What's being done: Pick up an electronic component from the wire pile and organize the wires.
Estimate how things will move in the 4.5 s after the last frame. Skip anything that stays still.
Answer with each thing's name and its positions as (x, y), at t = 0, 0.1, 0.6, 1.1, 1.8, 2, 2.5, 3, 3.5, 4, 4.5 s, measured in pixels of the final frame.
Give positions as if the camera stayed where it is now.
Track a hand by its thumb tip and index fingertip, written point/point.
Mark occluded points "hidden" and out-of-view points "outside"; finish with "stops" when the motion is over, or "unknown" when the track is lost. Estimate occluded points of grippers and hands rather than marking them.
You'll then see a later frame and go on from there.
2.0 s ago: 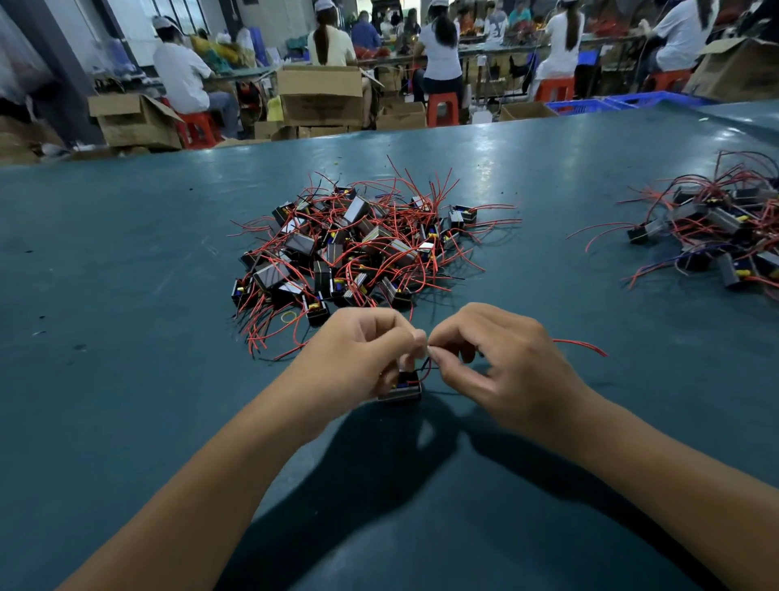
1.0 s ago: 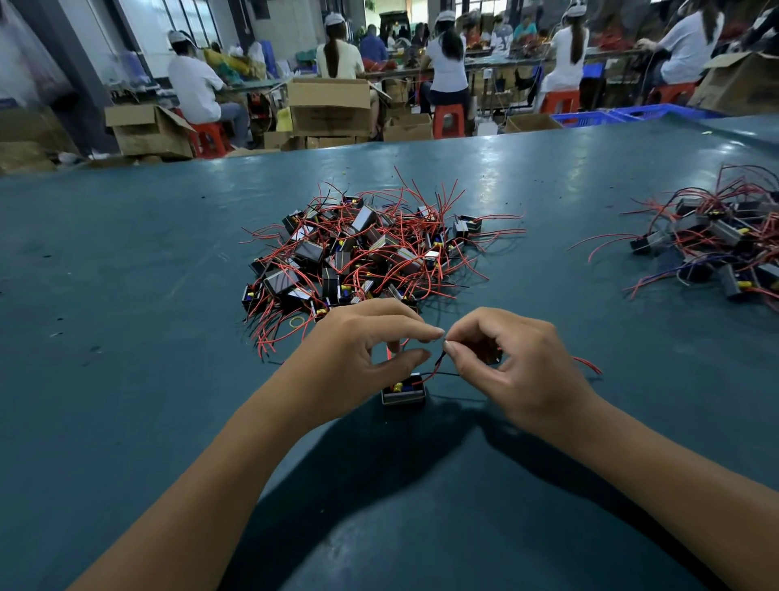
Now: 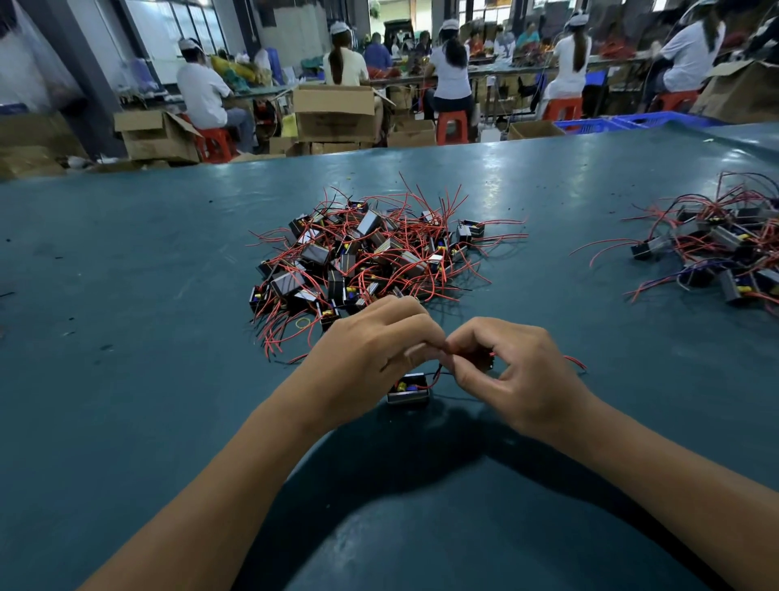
black component with red and black wires: (408, 390) (411, 390) (415, 391) (404, 392) (396, 396) (394, 398) (388, 401) (392, 405) (399, 406) (405, 408) (413, 408)
black component with red and black wires: (482, 359) (485, 360) (497, 360) (508, 355) (502, 373) (498, 381) (500, 386) (503, 390) (501, 385) (497, 388) (495, 382)
left hand: (440, 343)/(439, 341) (443, 340)/(437, 348) (444, 333)/(444, 351) (427, 371)/(439, 374) (435, 363)/(440, 349) (439, 377)/(440, 368) (423, 332)/(419, 340) (440, 343)/(430, 343) (457, 354)/(440, 360) (450, 353)/(446, 367) (439, 339)/(438, 353)
right hand: (448, 357)/(444, 357) (447, 356)/(445, 357) (454, 348)/(457, 354) (466, 353)/(471, 353) (469, 349)/(464, 338) (468, 364)/(460, 355) (469, 360)/(468, 354) (453, 353)/(462, 352) (459, 341)/(471, 347) (454, 339)/(459, 343) (457, 326)/(457, 335)

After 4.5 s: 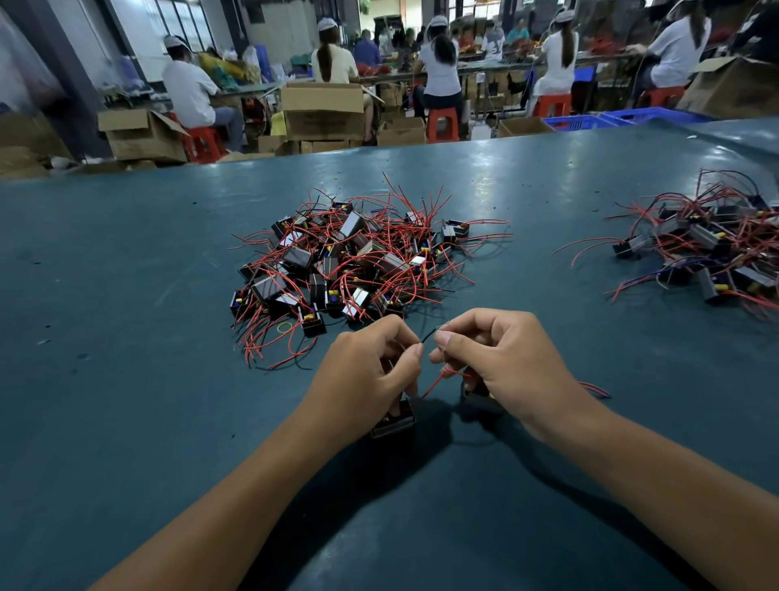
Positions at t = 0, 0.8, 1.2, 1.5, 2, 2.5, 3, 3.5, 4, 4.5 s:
black component with red and black wires: (393, 418) (388, 422) (387, 423) (386, 423) (375, 429) (364, 434) (367, 435) (375, 430) (382, 432) (384, 438)
black component with red and black wires: (476, 389) (468, 396) (471, 399) (469, 398) (470, 355) (462, 364) (468, 360) (467, 358) hidden hidden
left hand: (419, 346)/(417, 360) (420, 348)/(419, 365) (422, 351)/(419, 368) (426, 352)/(422, 369) (422, 336)/(409, 346) (404, 333)/(395, 352) (412, 347)/(414, 344) (423, 342)/(416, 361) (405, 338)/(422, 353) (418, 348)/(424, 325)
right hand: (437, 333)/(438, 342) (428, 343)/(424, 340) (429, 342)/(425, 344) (426, 343)/(424, 344) (427, 350)/(421, 354) (422, 358)/(424, 361) (426, 358)/(422, 358) (428, 349)/(426, 349) (427, 344)/(430, 352) (433, 348)/(433, 356)

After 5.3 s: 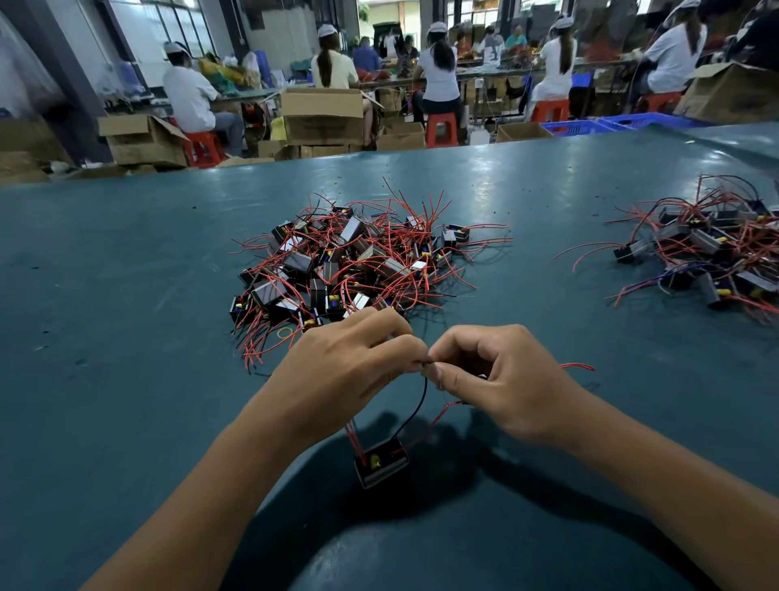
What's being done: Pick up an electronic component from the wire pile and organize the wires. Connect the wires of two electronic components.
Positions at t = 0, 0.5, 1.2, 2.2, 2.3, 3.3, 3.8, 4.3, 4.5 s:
black component with red and black wires: (381, 463) (387, 472) (384, 471) (384, 472) (383, 472) (369, 439) (372, 434) (375, 427) (379, 405)
black component with red and black wires: hidden hidden (471, 370) (475, 371) (474, 372) (479, 358) (485, 366) (498, 393) (492, 377)
left hand: (417, 357)/(424, 351) (422, 354)/(413, 360) (408, 345)/(412, 345) (416, 354)/(416, 355) (416, 356)/(414, 363) (411, 365)/(401, 369) (427, 388)/(416, 387) (409, 397)/(373, 380) (397, 410)/(372, 394)
right hand: (426, 370)/(429, 377) (425, 367)/(430, 376) (431, 368)/(434, 373) (431, 370)/(431, 373) (430, 371)/(430, 374) (436, 355)/(439, 363) (447, 377)/(454, 374) (458, 378)/(471, 340) (463, 387)/(479, 352)

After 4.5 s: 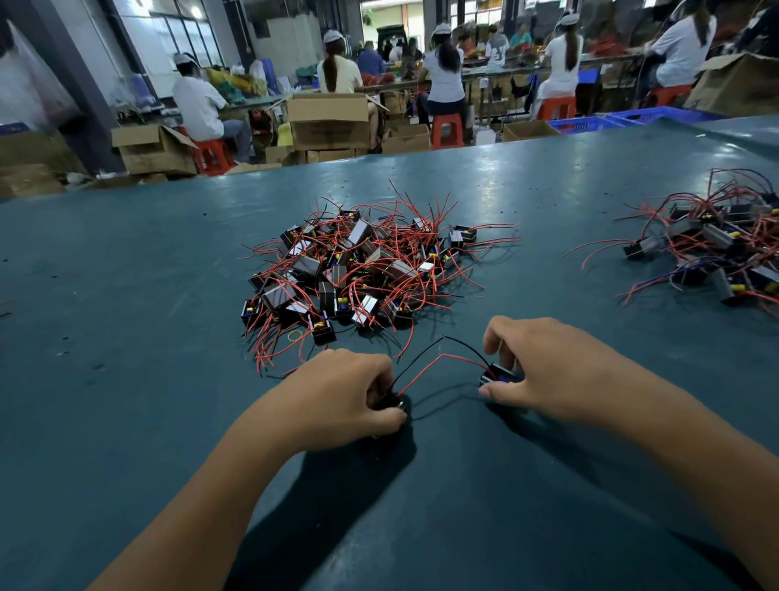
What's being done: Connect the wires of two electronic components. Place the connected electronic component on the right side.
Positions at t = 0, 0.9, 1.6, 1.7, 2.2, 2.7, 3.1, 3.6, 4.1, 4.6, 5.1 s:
black component with red and black wires: (389, 407) (429, 377) (470, 379) (473, 372) (631, 227) (637, 249) stops
black component with red and black wires: (502, 378) (453, 374) (483, 369) (485, 362) (646, 216) (644, 243) stops
gray-sided black component with wires: (323, 333) (323, 333) (323, 333) (323, 333) (323, 333) (323, 333) (312, 327) (300, 320) (315, 330) (318, 334) (319, 296)
left hand: (407, 412)/(382, 396) (454, 363)/(423, 362) (412, 358)/(420, 350) (409, 360)/(416, 353) (404, 358)/(410, 356) (397, 351)/(403, 351) (348, 325)/(343, 302) (309, 310)/(308, 296) (328, 328)/(303, 310) (328, 325)/(314, 314) (300, 288)/(319, 290)
right hand: (473, 388)/(487, 353) (441, 352)/(439, 351) (472, 363)/(469, 361) (472, 356)/(474, 353) (630, 211)/(678, 184) (458, 258)/(465, 253) (424, 279)/(427, 268) (431, 291)/(438, 289) (428, 293)/(415, 278) (434, 323)/(447, 246) (459, 342)/(470, 285)

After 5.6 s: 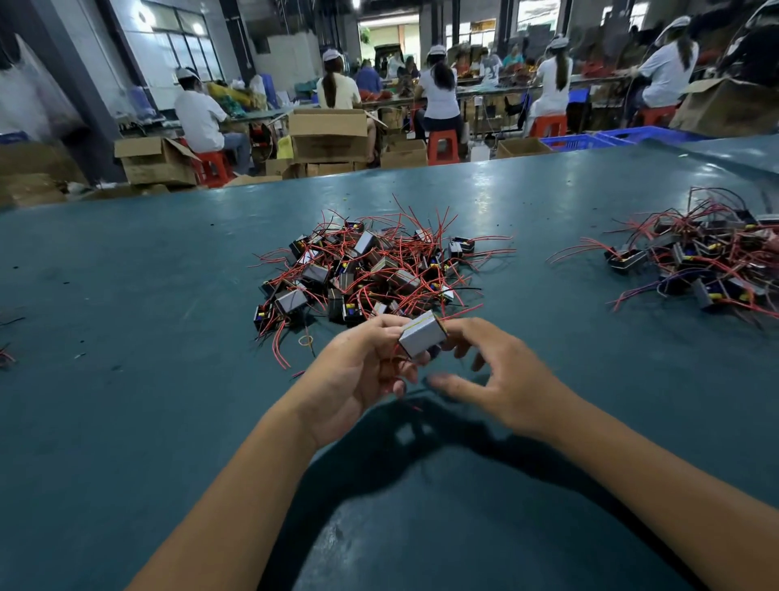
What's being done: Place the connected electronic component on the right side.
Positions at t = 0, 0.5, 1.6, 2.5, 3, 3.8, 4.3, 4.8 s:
gray-sided black component with wires: (421, 334) (408, 355) (393, 330) (405, 336) (421, 355) (419, 339) (435, 335) (442, 340)
black component with red and black wires: hidden (468, 350) (489, 355) hidden hidden (486, 365) stops
left hand: (405, 339)/(423, 336) (401, 334)/(420, 350) (389, 335)/(392, 326) (406, 347)/(411, 334) (426, 371)/(422, 332) (424, 358)/(416, 327) (438, 359)/(423, 329) (445, 362)/(430, 333)
right hand: (427, 378)/(428, 333) (455, 352)/(455, 333) (486, 332)/(494, 343) (452, 347)/(445, 341) (457, 331)/(449, 334) (432, 380)/(411, 361) (447, 343)/(439, 353) (450, 346)/(443, 333)

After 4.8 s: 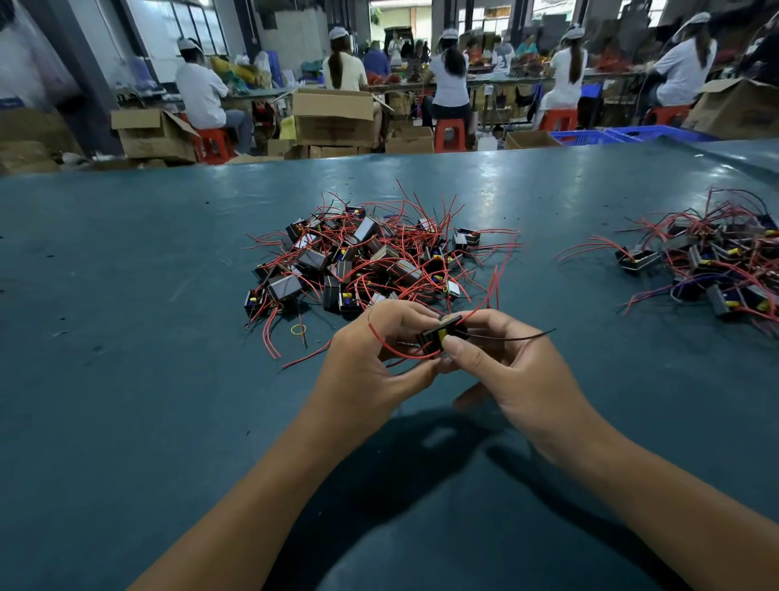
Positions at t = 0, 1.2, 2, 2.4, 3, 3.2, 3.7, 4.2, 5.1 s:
gray-sided black component with wires: (443, 334) (433, 359) (443, 362) (443, 365) (438, 358) (438, 359) (422, 405) (383, 380) (366, 360)
left hand: (445, 357)/(431, 326) (443, 374)/(449, 375) (441, 369)/(446, 380) (447, 364)/(448, 380) (439, 364)/(434, 379) (438, 366)/(433, 383) (415, 432)/(417, 403) (372, 368)/(375, 371) (364, 372)/(367, 349)
right hand: (452, 341)/(445, 327) (442, 353)/(442, 353) (462, 334)/(460, 342) (464, 333)/(465, 343) (459, 335)/(467, 349) (454, 339)/(461, 352) (445, 362)/(452, 375) (519, 314)/(504, 311) (514, 323)/(520, 340)

